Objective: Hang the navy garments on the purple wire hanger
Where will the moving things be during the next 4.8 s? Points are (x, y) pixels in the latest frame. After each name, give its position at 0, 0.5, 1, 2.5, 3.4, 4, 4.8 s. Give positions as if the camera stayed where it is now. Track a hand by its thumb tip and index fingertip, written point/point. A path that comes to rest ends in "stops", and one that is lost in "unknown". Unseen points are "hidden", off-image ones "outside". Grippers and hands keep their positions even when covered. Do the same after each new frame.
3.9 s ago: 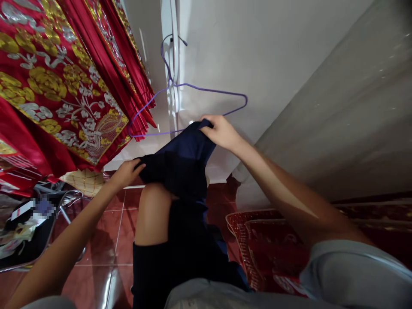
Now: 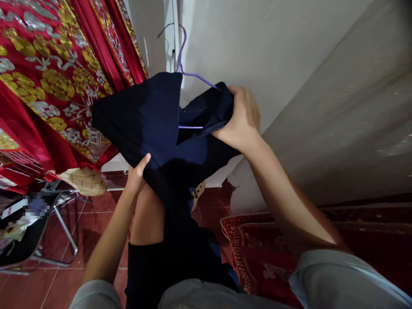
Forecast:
navy dress: (166, 150) (177, 157) (178, 163) (180, 150) (175, 168) (179, 195) (188, 176)
left hand: (150, 155)/(145, 148) (162, 178)/(168, 175) (160, 182)/(157, 177) (201, 173)/(203, 170) (117, 161)/(133, 158) (170, 172)/(172, 162) (148, 171)/(143, 178)
right hand: (208, 122)/(225, 91) (185, 178)/(185, 177) (191, 178)/(188, 191) (212, 99)/(204, 123) (185, 178)/(186, 188) (171, 179)/(169, 174) (199, 127)/(203, 132)

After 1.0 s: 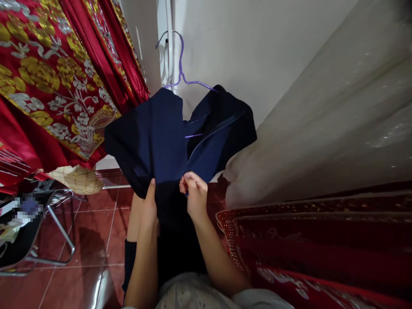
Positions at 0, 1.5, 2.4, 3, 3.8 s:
navy dress: (173, 159) (174, 145) (170, 163) (173, 190) (183, 171)
left hand: (155, 178)/(152, 174) (196, 168)/(198, 166) (110, 158)/(127, 155) (164, 167)/(166, 158) (142, 168)/(138, 175)
right hand: (186, 173)/(183, 186) (206, 91)/(198, 117) (180, 174)/(182, 184) (166, 175)/(164, 170) (194, 121)/(198, 127)

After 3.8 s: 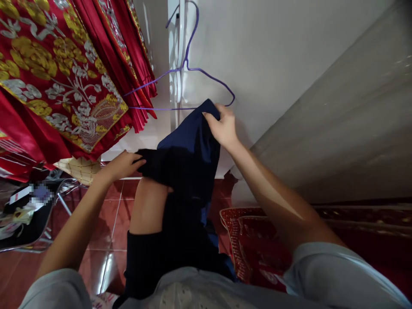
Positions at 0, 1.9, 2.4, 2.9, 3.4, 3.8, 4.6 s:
navy dress: (188, 167) (209, 143) (205, 140) (177, 156) (162, 188) (172, 165) (174, 150)
purple wire hanger: (185, 74) (185, 67) (185, 62) (123, 79) (128, 156) (136, 83) (174, 72)
left hand: (145, 162)/(141, 169) (160, 93)/(156, 88) (149, 102)/(149, 96) (125, 80)/(147, 98) (129, 163)/(141, 162) (111, 122)/(105, 103) (177, 173)/(173, 172)

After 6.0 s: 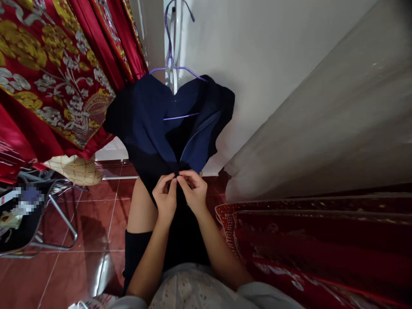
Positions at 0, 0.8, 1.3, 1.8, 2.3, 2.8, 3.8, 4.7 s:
navy dress: (173, 150) (174, 153) (169, 151) (167, 149) (168, 147) stops
left hand: (175, 179)/(176, 176) (177, 180)/(174, 182) (180, 182)/(175, 185) (177, 181)/(175, 174) (177, 170)/(175, 163) (174, 164)/(174, 166) (178, 166)/(179, 167) (179, 168)/(179, 171)
right hand: (178, 177)/(178, 175) (183, 173)/(182, 178) (178, 116)/(184, 121) (178, 169)/(177, 162) (180, 167)/(180, 170) (176, 160)/(175, 158) (177, 164)/(182, 163) (186, 158)/(182, 160)

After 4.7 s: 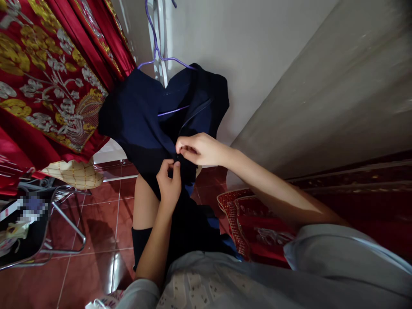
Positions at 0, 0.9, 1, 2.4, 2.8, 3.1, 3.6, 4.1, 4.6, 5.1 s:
navy dress: (166, 142) (165, 143) (165, 142) (174, 145) (173, 147) (164, 146) (179, 143) (176, 169) (180, 156) (175, 157)
left hand: (178, 162)/(178, 166) (173, 164)/(175, 164) (172, 164)/(175, 164) (179, 89)/(178, 86) (182, 74)/(172, 87) (91, 93)/(110, 108) (139, 147)/(140, 153) (164, 125)/(168, 133) (156, 158)/(150, 166) (134, 166)/(132, 170)
right hand: (183, 152)/(180, 154) (176, 157)/(177, 158) (176, 157)/(178, 158) (180, 80)/(185, 99) (172, 102)/(179, 114) (172, 147)/(177, 152) (188, 163)/(190, 168) (162, 162)/(165, 142) (196, 97)/(187, 93) (190, 105)/(204, 109)

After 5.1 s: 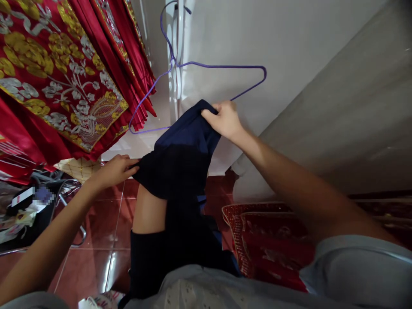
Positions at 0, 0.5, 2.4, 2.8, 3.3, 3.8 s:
navy dress: (182, 163) (184, 163) (186, 155) (184, 154) (181, 154) (180, 156)
left hand: (140, 168)/(137, 172) (144, 171)/(138, 178) (133, 130)/(132, 137) (128, 137)/(131, 141) (119, 145)/(124, 144) (129, 114)/(134, 118)

